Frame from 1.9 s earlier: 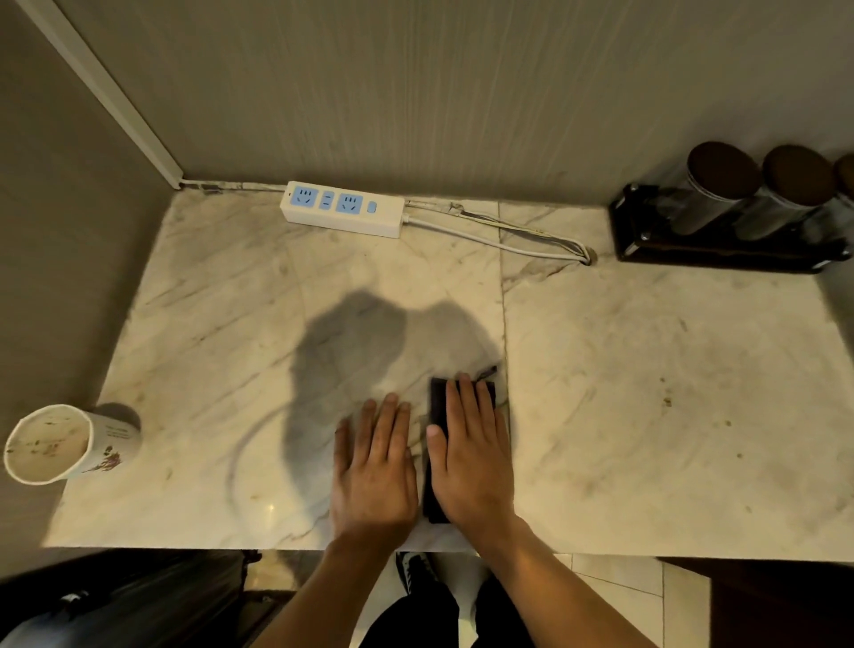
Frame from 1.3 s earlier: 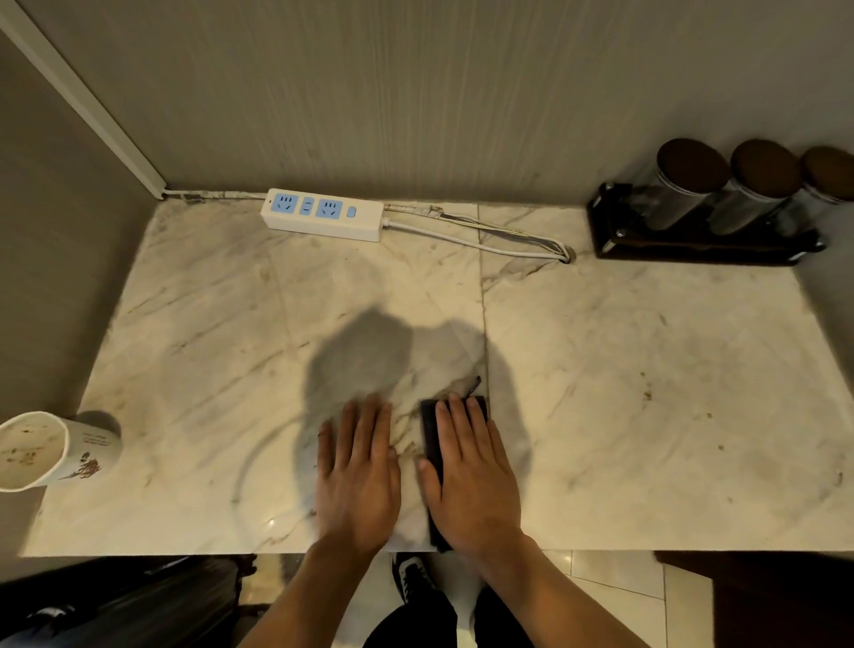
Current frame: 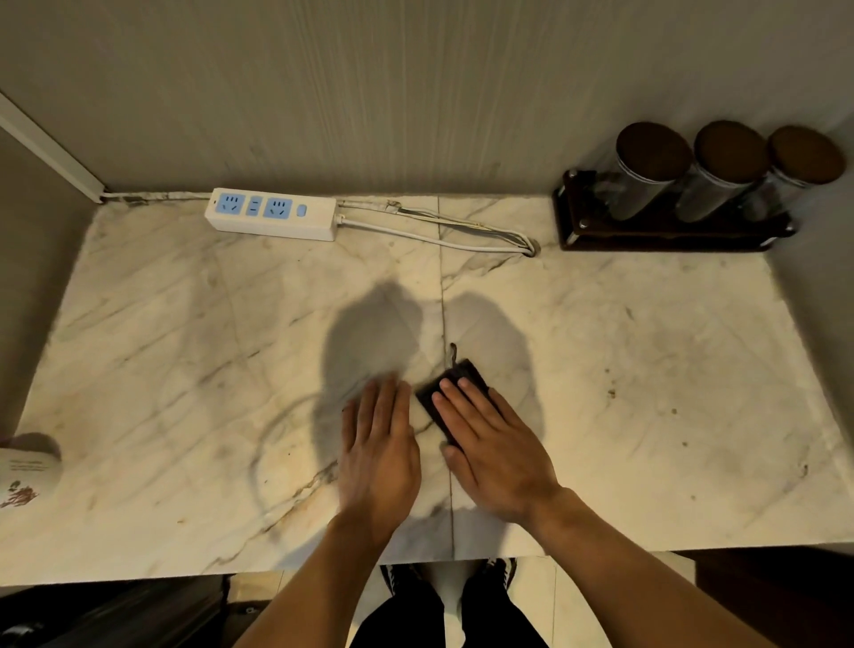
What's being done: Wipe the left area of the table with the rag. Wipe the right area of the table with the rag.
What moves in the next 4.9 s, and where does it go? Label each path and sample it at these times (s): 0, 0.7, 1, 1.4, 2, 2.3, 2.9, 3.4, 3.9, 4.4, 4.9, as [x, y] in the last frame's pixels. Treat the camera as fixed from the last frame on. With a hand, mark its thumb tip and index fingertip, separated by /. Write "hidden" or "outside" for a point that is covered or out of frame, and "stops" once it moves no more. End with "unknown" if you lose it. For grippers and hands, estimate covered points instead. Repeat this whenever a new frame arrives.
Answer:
dark folded rag: [480, 430] [476, 328] [482, 308] [500, 311] [525, 349] [528, 378] [535, 461] [568, 484] [578, 445] [570, 381] [565, 329]
left hand: [403, 431]/[397, 387] [425, 423]/[411, 384] [426, 425]/[411, 385] [425, 426]/[412, 384] [423, 424]/[412, 382] [424, 424]/[411, 382] [427, 422]/[410, 381] [465, 421]/[446, 380] [480, 408]/[453, 372] stops
right hand: [447, 440]/[442, 390] [449, 335]/[449, 294] [454, 306]/[468, 264] [472, 300]/[489, 262] [497, 336]/[528, 305] [501, 368]/[533, 336] [497, 449]/[526, 404] [530, 502]/[526, 443] [544, 460]/[531, 407] [538, 393]/[530, 345] [533, 334]/[533, 291]

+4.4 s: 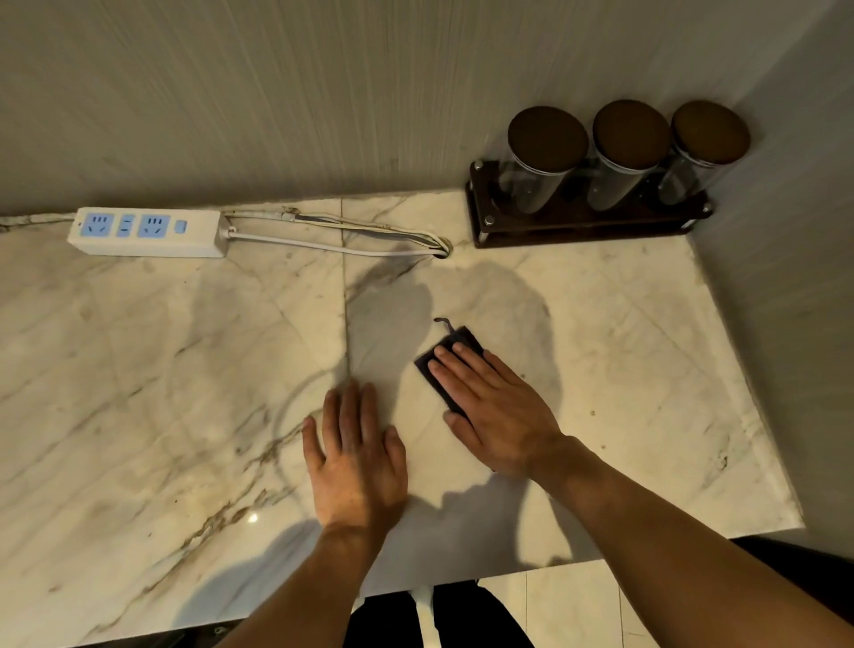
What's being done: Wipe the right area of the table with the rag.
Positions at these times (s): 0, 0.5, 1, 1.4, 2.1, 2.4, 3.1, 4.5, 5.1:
dark folded rag: [478, 393] [473, 337] [491, 308] [502, 331] [517, 413] [522, 452] [555, 491] [551, 356] [560, 303]
left hand: [385, 430]/[361, 395] [385, 431]/[361, 394] [388, 432]/[362, 394] [388, 433]/[363, 394] [389, 431]/[363, 393] [391, 430]/[365, 389] [456, 432]/[434, 391] stops
right hand: [449, 407]/[439, 356] [443, 344]/[443, 296] [467, 288]/[495, 255] [479, 312]/[513, 280] [492, 400]/[529, 365] [493, 437]/[531, 400] [518, 497]/[521, 439] [522, 359]/[519, 312] [537, 286]/[559, 251]

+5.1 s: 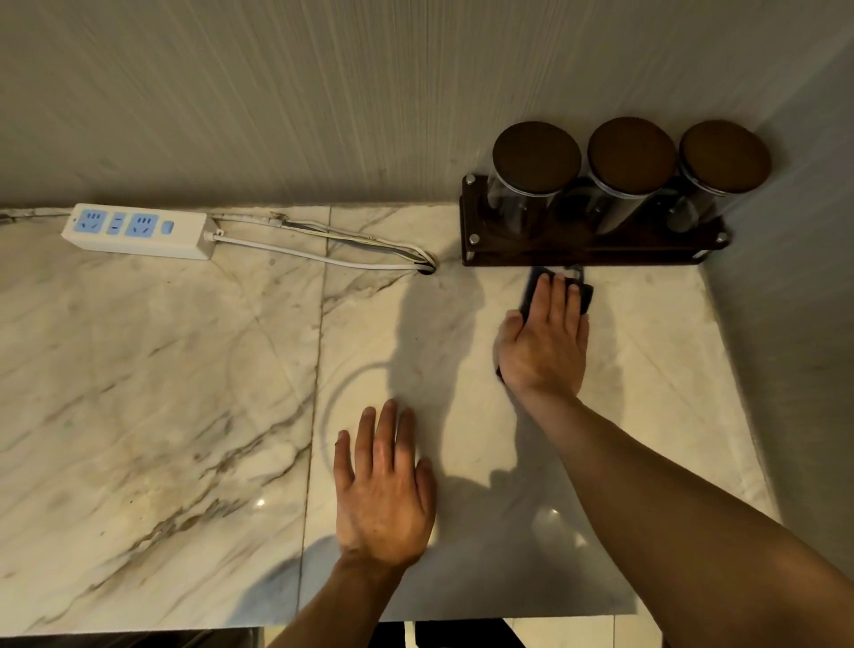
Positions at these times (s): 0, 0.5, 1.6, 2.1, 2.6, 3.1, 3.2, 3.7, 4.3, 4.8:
dark folded rag: [547, 331] [564, 362] [590, 518] [619, 525] [620, 462] [614, 403] [613, 396] [608, 351] [627, 342] [643, 411]
left hand: [421, 464]/[402, 416] [421, 463]/[401, 418] [424, 466]/[404, 417] [515, 460]/[490, 417] stops
right hand: [522, 311]/[551, 275] [540, 337]/[586, 311] [556, 494]/[606, 459] [573, 530]/[578, 465] [579, 475]/[572, 412] [574, 416]/[570, 359] [573, 407]/[569, 352] [574, 347]/[579, 301] [609, 320]/[642, 292] [622, 386]/[664, 360]

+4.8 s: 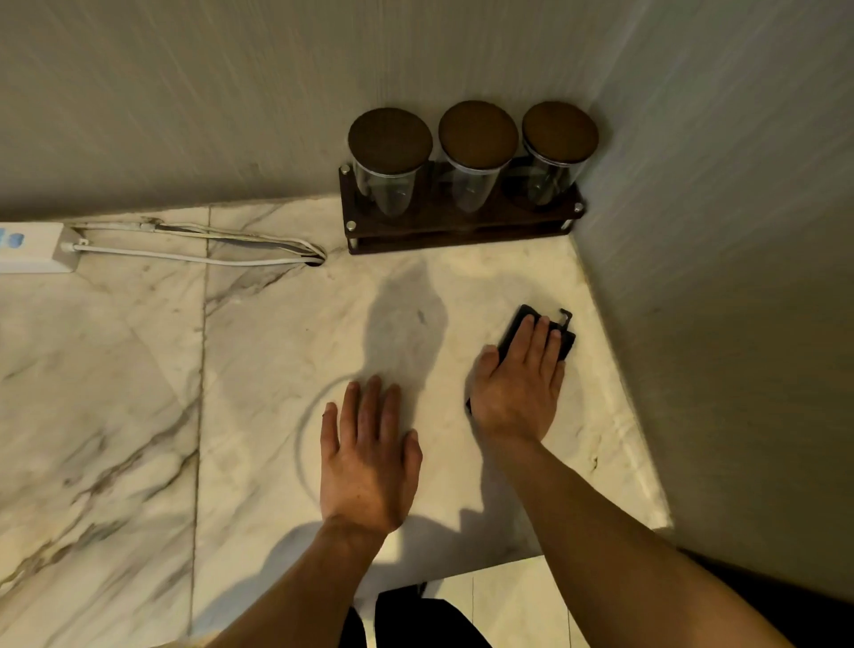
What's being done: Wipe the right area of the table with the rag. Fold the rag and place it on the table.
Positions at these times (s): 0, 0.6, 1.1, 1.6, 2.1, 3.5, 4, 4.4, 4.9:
dark folded rag: [523, 370] [552, 457] [575, 441] [555, 357] [545, 300] [603, 442] [629, 516] [633, 561] outside
left hand: [408, 435]/[388, 396] [412, 432]/[387, 391] [411, 430]/[388, 387] [410, 431]/[387, 387] [410, 432]/[390, 388] [415, 430]/[392, 383] [388, 468]/[370, 418] [368, 518]/[355, 466] [376, 518]/[387, 472]
right hand: [502, 349]/[537, 321] [520, 439]/[555, 399] [537, 448]/[532, 394] [524, 359]/[523, 313] [516, 291]/[525, 253] [586, 435]/[601, 390] [618, 521]/[622, 467] [639, 570]/[638, 516] [508, 645]/[464, 606]

